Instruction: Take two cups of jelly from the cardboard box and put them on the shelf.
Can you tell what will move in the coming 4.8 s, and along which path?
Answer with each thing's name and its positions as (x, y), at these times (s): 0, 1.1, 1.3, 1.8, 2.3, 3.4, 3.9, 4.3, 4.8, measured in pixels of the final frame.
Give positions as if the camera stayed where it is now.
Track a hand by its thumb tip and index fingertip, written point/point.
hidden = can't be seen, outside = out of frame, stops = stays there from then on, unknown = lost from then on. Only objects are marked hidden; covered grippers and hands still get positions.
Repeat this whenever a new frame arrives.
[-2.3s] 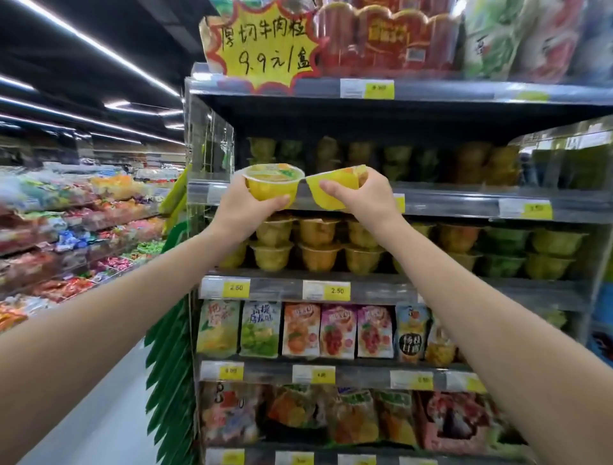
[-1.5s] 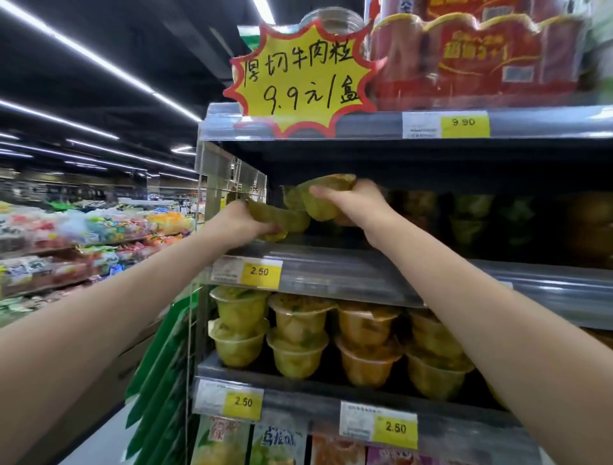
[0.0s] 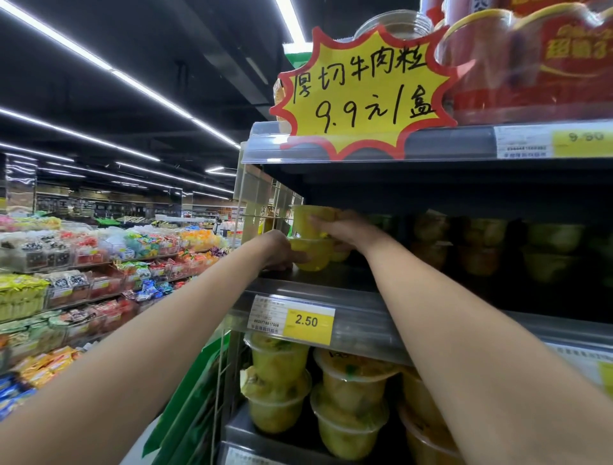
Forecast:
left hand: (309, 257)/(288, 261) (342, 364)/(302, 299) outside/(299, 402) unknown
right hand: (302, 218)/(317, 216) (358, 345)/(377, 303) outside/(403, 392) unknown

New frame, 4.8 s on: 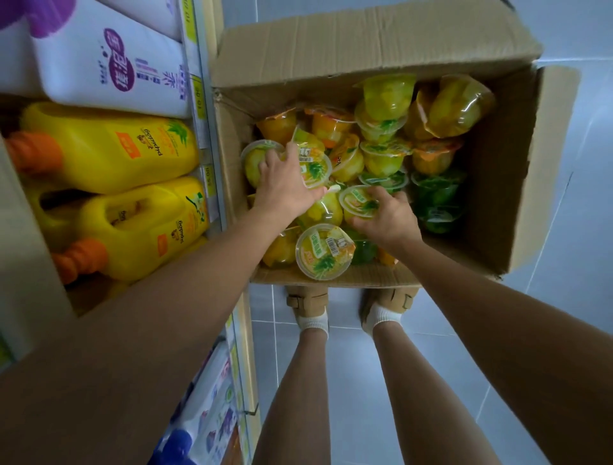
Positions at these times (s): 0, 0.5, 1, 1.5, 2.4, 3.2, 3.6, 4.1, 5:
yellow jelly cup: (311, 167) (346, 183) hidden hidden hidden hidden hidden hidden hidden
yellow jelly cup: (359, 203) (414, 197) hidden hidden hidden hidden hidden hidden hidden
left hand: (326, 188)/(295, 149) (367, 215)/(342, 164) unknown
right hand: (348, 217)/(369, 187) (401, 220)/(427, 175) unknown

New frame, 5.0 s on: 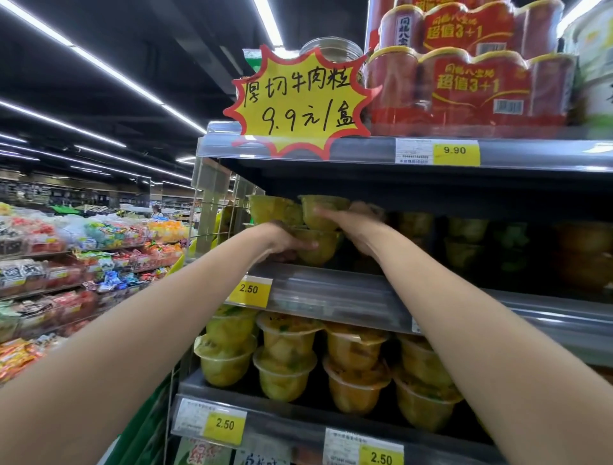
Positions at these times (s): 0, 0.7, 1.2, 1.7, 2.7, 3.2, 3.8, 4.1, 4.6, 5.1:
left hand: (318, 243)/(300, 244) (311, 240)/(297, 246) (309, 230)/(288, 234) (297, 259)/(270, 264) unknown
right hand: (307, 206)/(331, 208) (308, 213)/(314, 211) (310, 222)/(316, 220) (305, 253)/(331, 269) unknown

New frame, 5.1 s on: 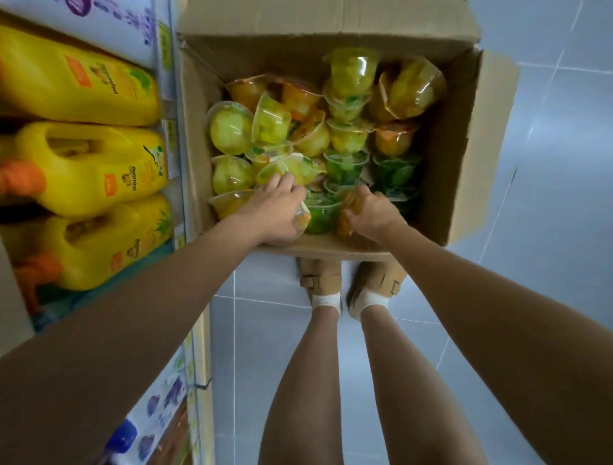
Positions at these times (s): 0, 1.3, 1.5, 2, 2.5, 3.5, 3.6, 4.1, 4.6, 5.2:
yellow jelly cup: (298, 219) (292, 256) (328, 301) hidden hidden hidden hidden hidden hidden hidden
orange jelly cup: (351, 213) (412, 260) (548, 350) hidden hidden hidden hidden hidden hidden hidden
left hand: (299, 215)/(299, 195) (301, 237)/(288, 211) (352, 275)/(321, 225) unknown
right hand: (345, 208)/(357, 188) (421, 262)/(429, 213) (567, 357)/(576, 265) unknown

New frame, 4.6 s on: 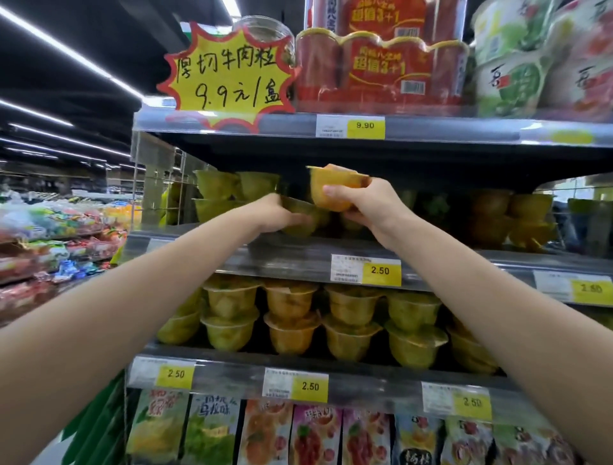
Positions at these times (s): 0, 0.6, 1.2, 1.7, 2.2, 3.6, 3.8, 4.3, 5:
orange jelly cup: (335, 187) (302, 185) (304, 187) stops
left hand: (315, 216)/(285, 204) (303, 216)/(285, 220) (303, 213)/(287, 214) (302, 208)/(282, 224) (294, 278)/(277, 233) unknown
right hand: (321, 188)/(340, 179) (293, 187)/(296, 179) (297, 188)/(306, 184) (307, 200)/(322, 214) (310, 274)/(330, 245) unknown

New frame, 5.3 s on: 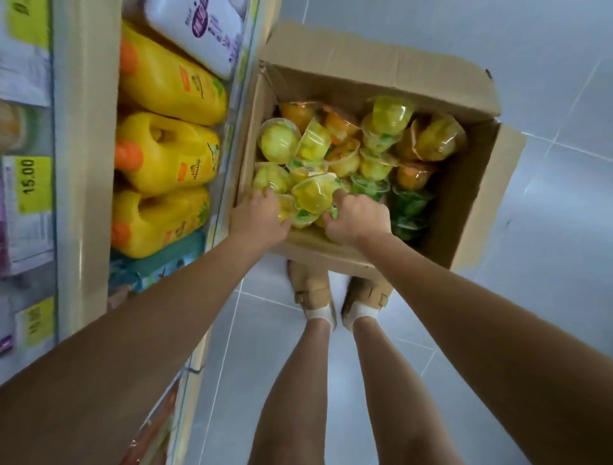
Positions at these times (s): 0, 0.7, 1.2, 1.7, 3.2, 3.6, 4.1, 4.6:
amber jelly cup: (282, 206) (282, 205) (298, 202) hidden hidden hidden hidden hidden
yellow jelly cup: (316, 192) (310, 190) (365, 196) hidden hidden hidden hidden hidden
left hand: (291, 218)/(269, 194) (289, 212)/(266, 191) (313, 215)/(279, 179) unknown
right hand: (327, 205)/(339, 195) (300, 197)/(326, 171) (348, 206)/(385, 178) unknown

